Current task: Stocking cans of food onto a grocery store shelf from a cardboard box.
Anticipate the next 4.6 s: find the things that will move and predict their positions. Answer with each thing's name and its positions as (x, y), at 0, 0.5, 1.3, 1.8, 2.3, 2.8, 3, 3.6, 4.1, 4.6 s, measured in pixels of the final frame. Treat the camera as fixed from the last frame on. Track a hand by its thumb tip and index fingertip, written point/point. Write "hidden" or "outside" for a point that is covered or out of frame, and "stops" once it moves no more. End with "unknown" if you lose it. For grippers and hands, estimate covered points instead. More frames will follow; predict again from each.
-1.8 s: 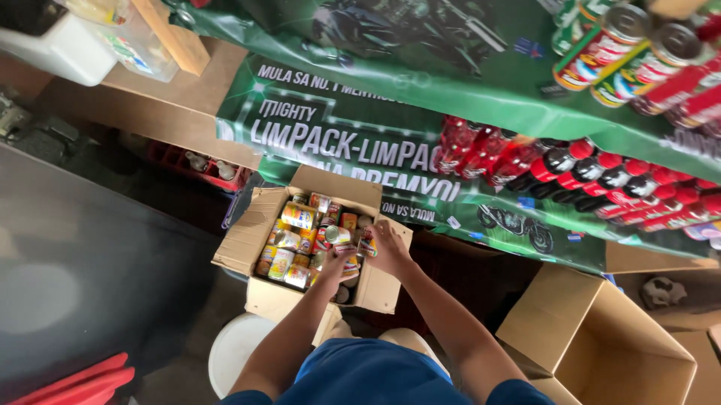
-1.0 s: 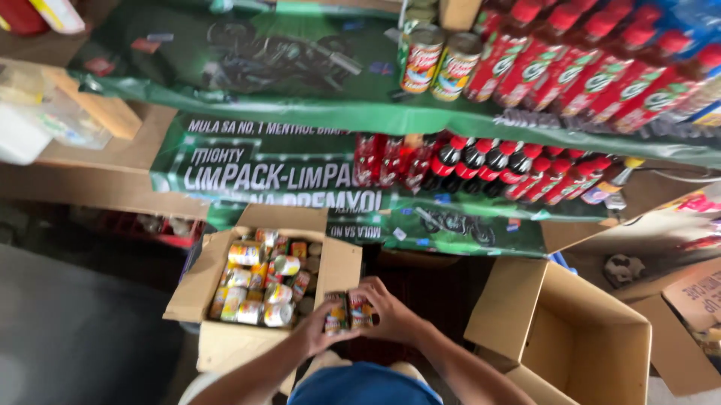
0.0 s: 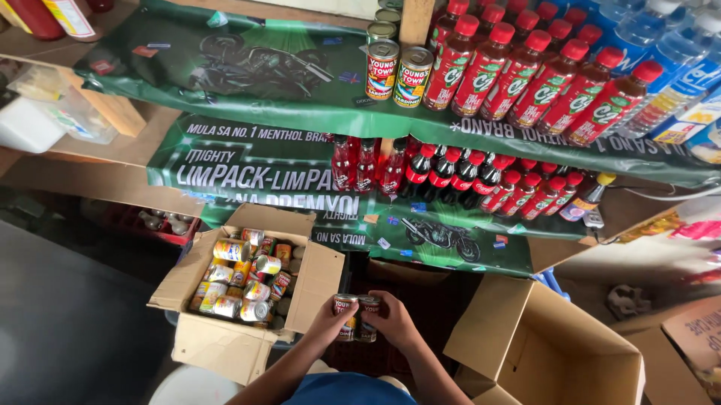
red Young's Town sardine can: (367, 318) (365, 282) (331, 106) (351, 21) (368, 23) (374, 33) (374, 32) (373, 33) (377, 33) (383, 8)
red Young's Town sardine can: (345, 317) (336, 286) (276, 178) (268, 184) (255, 194) (258, 195) (260, 196) (262, 198) (265, 198) (271, 203)
left hand: (355, 305)/(354, 302) (345, 288)/(338, 268) (287, 192)/(272, 159) (274, 196)/(269, 163) (262, 202)/(261, 176) (264, 203)/(265, 179) (264, 203)/(266, 179) (266, 205)/(267, 181) (268, 204)/(269, 180) (276, 211)/(276, 186)
right hand: (363, 314)/(369, 293) (357, 284)/(366, 257) (314, 112)/(333, 68) (335, 16)/outside (358, 25)/outside (370, 26)/outside (369, 26)/outside (372, 24)/outside (377, 18)/outside (309, 57)/(300, 24)

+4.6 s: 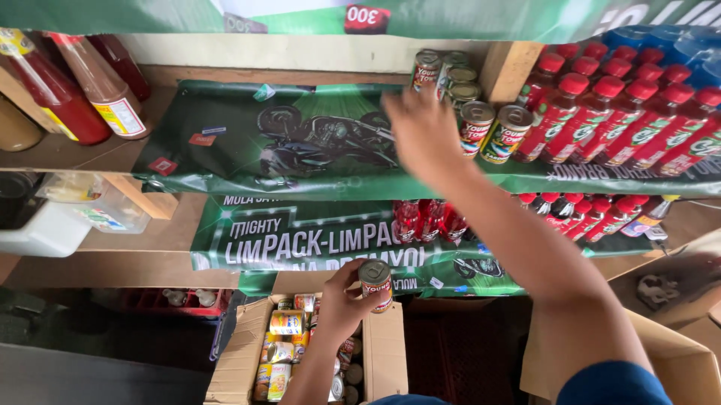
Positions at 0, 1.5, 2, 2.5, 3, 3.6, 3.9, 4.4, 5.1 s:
red Young's Town sardine can: (375, 286) (433, 118) (429, 90) (431, 93) (432, 90) (432, 89) (433, 90) (437, 87) hidden
left hand: (387, 295)/(373, 265) (445, 121)/(435, 97) (439, 90)/(434, 69) (440, 93)/(438, 73) (440, 91)/(424, 62) (439, 91)/(425, 61) (440, 90)/(425, 60) (443, 89)/(431, 61) (387, 277)/(384, 265)
right hand: (401, 132)/(391, 101) (470, 338)/(470, 306) (481, 345)/(483, 312) (478, 346)/(480, 314) (477, 345)/(477, 313) (474, 345)/(473, 314) (475, 346)/(473, 315) (477, 348)/(475, 318) (427, 328)/(424, 309)

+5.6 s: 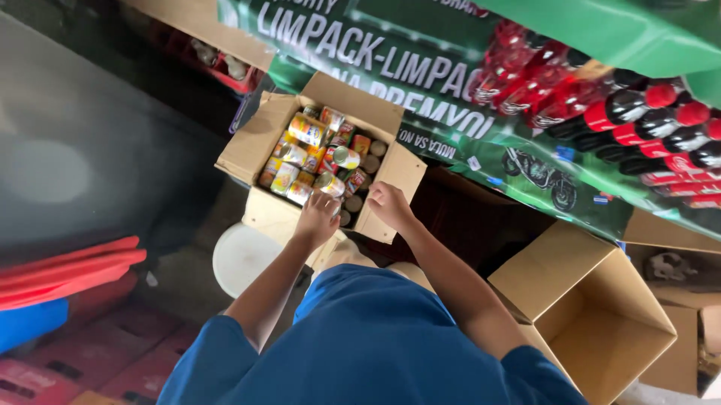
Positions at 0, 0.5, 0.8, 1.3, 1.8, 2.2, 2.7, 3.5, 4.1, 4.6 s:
red and green Young's Town sardine can: (356, 182) (362, 191) (362, 190) (366, 197) (357, 192) (334, 204) (335, 212) (363, 214) (441, 246) (449, 247)
orange-red labelled can: (360, 145) (360, 145) (360, 145) (360, 145) (360, 145) (360, 145) (372, 173) (407, 198) (485, 263) (526, 262)
left hand: (338, 217)/(338, 204) (341, 209)/(340, 195) (343, 202)/(342, 189) (360, 209)/(355, 185) (362, 204)/(349, 185) (341, 215)/(329, 195) (341, 221)/(329, 202) (366, 234)/(363, 208) (446, 274)/(447, 241) (457, 283)/(456, 243)
right hand: (369, 200)/(372, 188) (359, 188)/(370, 181) (362, 189)/(371, 181) (363, 195)/(375, 188) (379, 159)/(382, 154) (374, 160)/(380, 156) (373, 171)/(382, 172) (417, 204)/(425, 203) (507, 257)/(484, 241) (542, 251)/(543, 223)

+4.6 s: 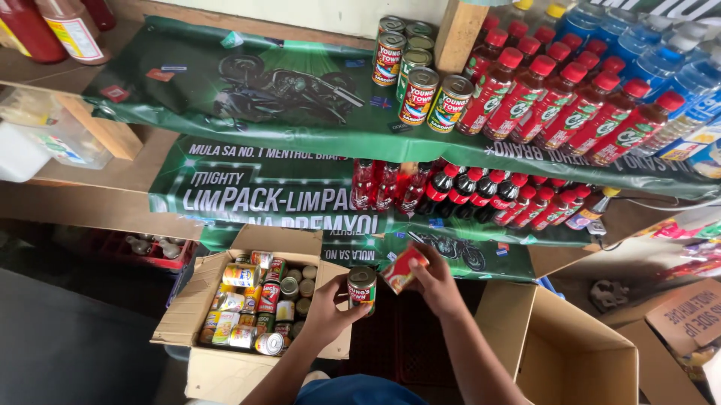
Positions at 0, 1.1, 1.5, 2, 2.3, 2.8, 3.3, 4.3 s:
red and green Young's Town sardine can: (362, 290) (339, 292) (333, 289) (328, 285) (326, 286) (326, 285) (342, 285) (401, 306)
orange-red labelled can: (403, 269) (372, 81) (376, 80) (375, 83) (374, 82) (375, 81) (383, 72) (383, 72)
left hand: (368, 307)/(359, 279) (346, 308)/(337, 282) (339, 304)/(331, 279) (334, 301)/(327, 277) (332, 301)/(325, 276) (332, 301)/(325, 276) (349, 300)/(344, 277) (402, 320)/(400, 298)
right hand: (415, 260)/(411, 244) (364, 62)/(386, 28) (366, 66)/(388, 36) (375, 76)/(387, 49) (374, 77)/(383, 52) (375, 76)/(384, 54) (356, 172)/(363, 149) outside

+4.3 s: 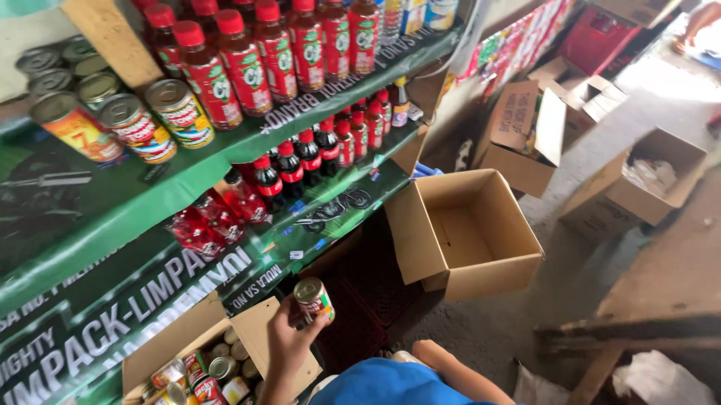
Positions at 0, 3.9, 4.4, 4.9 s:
red and green Young's Town sardine can: (314, 301) (121, 108) stops
left hand: (323, 313)/(310, 294) (129, 135)/(73, 127) (131, 138)/(72, 128) (124, 145)/(41, 125)

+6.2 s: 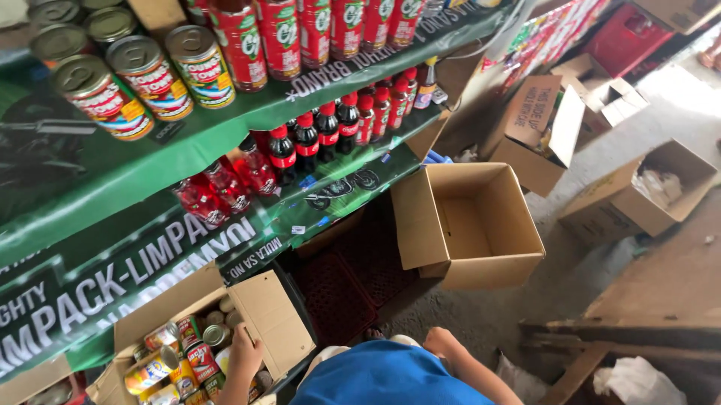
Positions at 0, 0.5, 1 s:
left hand: (257, 335)/(247, 321) (249, 351)/(247, 344) (246, 356)/(237, 346)

